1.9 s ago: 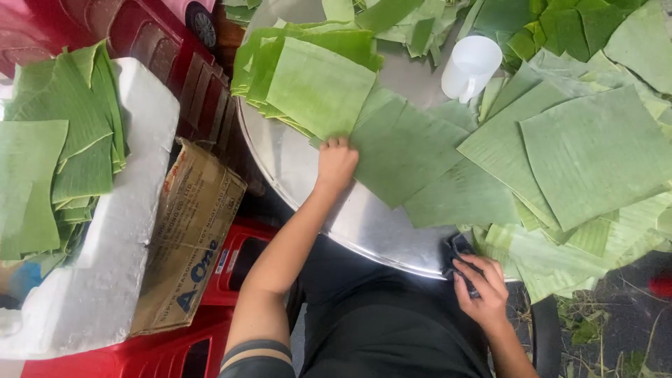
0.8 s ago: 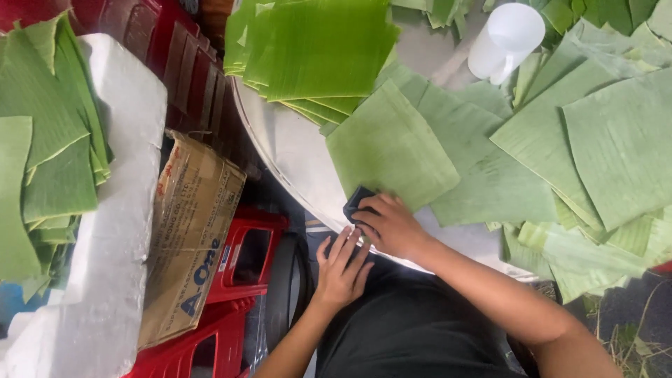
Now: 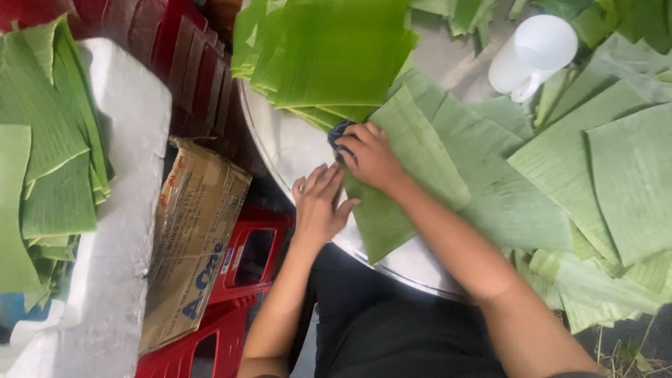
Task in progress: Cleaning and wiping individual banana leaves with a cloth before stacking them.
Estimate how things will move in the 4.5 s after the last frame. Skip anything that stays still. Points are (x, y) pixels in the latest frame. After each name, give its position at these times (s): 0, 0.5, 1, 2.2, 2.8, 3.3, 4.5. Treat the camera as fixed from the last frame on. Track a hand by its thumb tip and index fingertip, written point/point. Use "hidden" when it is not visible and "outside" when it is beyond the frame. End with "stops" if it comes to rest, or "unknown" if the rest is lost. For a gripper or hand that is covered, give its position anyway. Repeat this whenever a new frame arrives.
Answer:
dark blue cloth: (342, 139) (413, 91) (423, 102) (372, 207) (458, 167) (599, 238) (400, 150)
bright green banana leaf: (401, 173) (399, 176) (398, 178) (407, 174) (404, 181) (614, 317) (423, 198)
left hand: (355, 200)/(342, 170) (363, 205)/(337, 158) (362, 205)/(331, 148) (356, 215)/(343, 154) (374, 258)/(374, 249) (357, 200)/(363, 212) (328, 175)/(333, 170)
right hand: (341, 151)/(339, 143) (405, 104)/(400, 96) (415, 118)/(413, 106) (369, 233)/(363, 217) (450, 179)/(451, 166) (668, 229)/(636, 224) (395, 159)/(389, 150)

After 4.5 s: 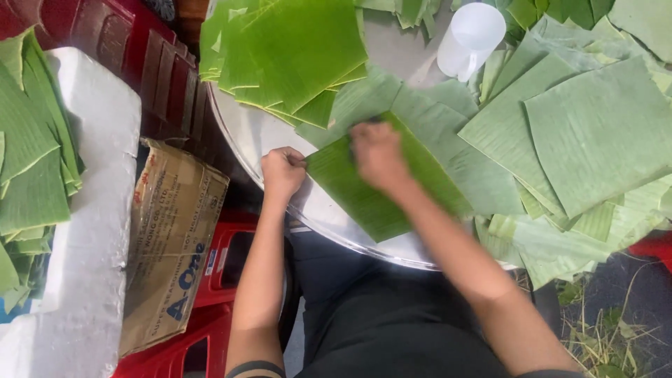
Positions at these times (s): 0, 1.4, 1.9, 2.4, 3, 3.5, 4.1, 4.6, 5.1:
dark blue cloth: (364, 136) (462, 191) (461, 189) (457, 190) (456, 205) (325, 159) (366, 129) (375, 233) (329, 165)
bright green banana leaf: (386, 176) (334, 125) hidden hidden outside stops
banana leaf with a tan blemish: (394, 107) (394, 107) (394, 107) (394, 107) (388, 176) (413, 184) (394, 191) (397, 183) (389, 184)
left hand: (300, 165)/(304, 160) (197, 136)/(214, 125) unknown
right hand: (360, 144)/(354, 137) (452, 201)/(453, 181) (451, 201)/(450, 187) (448, 201)/(447, 186) (450, 211)/(449, 196) (327, 180)/(313, 166) (373, 144)/(365, 133) (381, 257)/(365, 248) (333, 189)/(319, 173)

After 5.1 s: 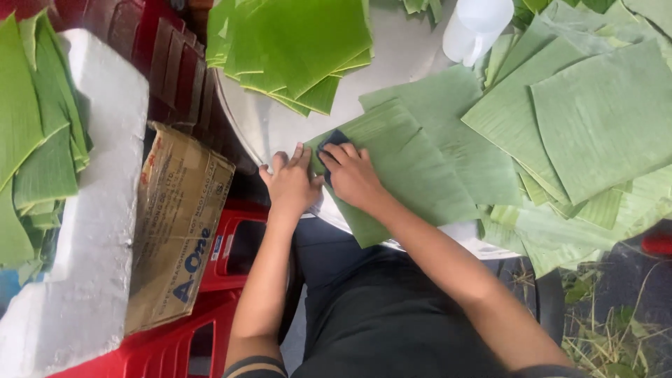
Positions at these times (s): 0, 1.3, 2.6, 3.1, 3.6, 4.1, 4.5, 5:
dark blue cloth: (333, 149) (400, 174) (466, 202) (550, 207) (313, 146) (328, 138) (399, 99) (410, 117)
banana leaf with a tan blemish: (394, 170) (392, 168) (392, 182) (391, 197) (381, 175) (378, 175) (375, 176) (370, 175)
left hand: (325, 179)/(309, 150) (326, 178)/(309, 150) (355, 239)/(364, 234) (310, 153)/(313, 154) (303, 166)/(301, 161) stops
right hand: (337, 174)/(323, 157) (399, 196)/(389, 181) (468, 211)/(461, 200) (563, 210)/(574, 181) (318, 165)/(307, 154) (334, 157)/(328, 146) (390, 115)/(387, 105) (401, 134)/(401, 124)

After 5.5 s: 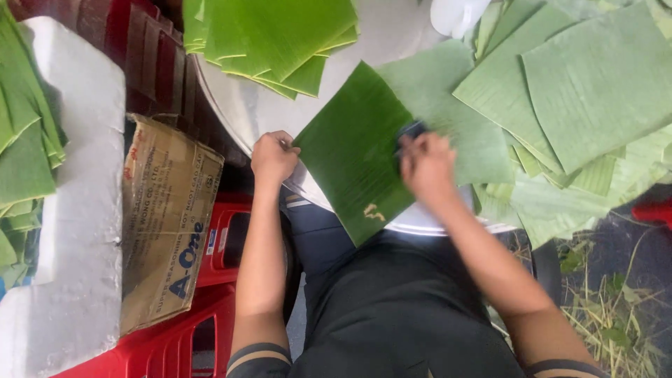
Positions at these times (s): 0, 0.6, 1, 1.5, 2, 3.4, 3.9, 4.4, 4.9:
dark blue cloth: (411, 140) (421, 186) (434, 210) (436, 210) (417, 186) (370, 199) (416, 202) (320, 122) (385, 83)
banana leaf with a tan blemish: (359, 152) (365, 154) (329, 86) (283, 23) stops
dark green banana leaf with pale underside: (446, 110) (446, 110) (446, 110) (446, 110) (400, 147) (382, 143) (369, 145) (380, 141) (375, 149)
left hand: (297, 153)/(295, 151) (297, 149)/(294, 149) (239, 56)/(247, 60) (344, 103)/(340, 81) (352, 177)/(324, 131) (326, 153)/(302, 134) (330, 166)/(298, 134) stops
right hand: (402, 160)/(399, 146) (420, 193)/(417, 177) (435, 210)/(435, 196) (437, 210)/(437, 197) (414, 188)/(413, 172) (383, 205)/(361, 198) (410, 193)/(399, 184) (319, 140)/(311, 114) (383, 102)/(369, 88)

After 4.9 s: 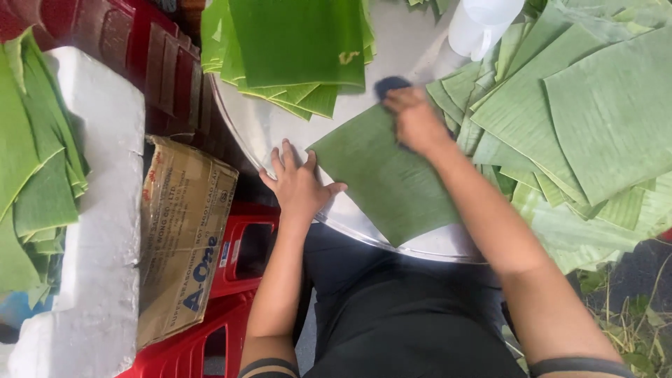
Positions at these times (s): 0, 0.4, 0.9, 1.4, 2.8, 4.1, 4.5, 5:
dark blue cloth: (399, 100) (338, 149) (333, 158) (350, 173) (437, 164) (486, 281) (479, 287) (480, 282)
dark green banana leaf with pale underside: (388, 173) (392, 170) (389, 174) (386, 171) (377, 174) (397, 191) stops
left hand: (343, 189)/(312, 154) (332, 193)/(303, 159) (330, 192)/(300, 160) (335, 193)/(301, 158) (333, 193)/(299, 160) (363, 246)/(377, 245) (381, 256)/(385, 251) (372, 246)/(382, 246)
right hand: (397, 119)/(383, 104) (333, 179)/(322, 154) (322, 177)/(315, 167) (343, 181)/(335, 175) (428, 175)/(424, 156) (476, 270)/(460, 262) (469, 275)/(453, 268) (470, 272)/(454, 263)

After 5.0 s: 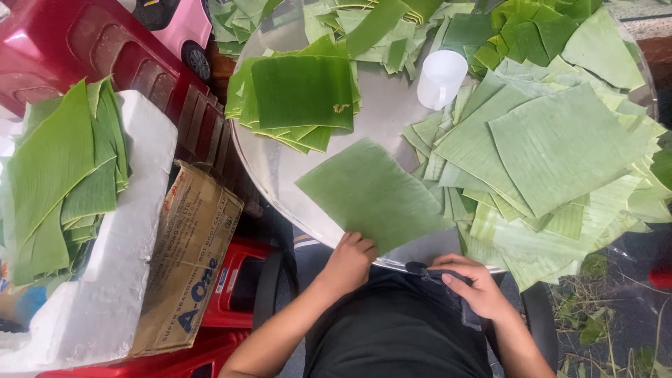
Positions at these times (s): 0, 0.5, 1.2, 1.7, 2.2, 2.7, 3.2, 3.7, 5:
dark blue cloth: (452, 286) (464, 285) (382, 201) (320, 167) (326, 176) (358, 213) (407, 261) (458, 265) (315, 162)
dark green banana leaf with pale underside: (373, 195) (421, 160) (357, 179) (361, 177) (363, 179) (361, 174) (367, 181) (389, 157) (355, 183)
left hand: (359, 261)/(368, 260) (351, 168)/(357, 170) (294, 172)/(298, 174) (294, 185)/(297, 177) (296, 185)/(297, 173) (303, 187)/(305, 178) (316, 177)/(307, 176) (382, 178)/(377, 164) (311, 202)/(296, 192)
right hand: (443, 276)/(429, 270) (462, 275)/(447, 266) (375, 194)/(363, 190) (315, 184)/(304, 177) (320, 186)/(317, 187) (350, 227)/(350, 226) (414, 259)/(403, 263) (465, 261)/(453, 262) (307, 176)/(297, 175)

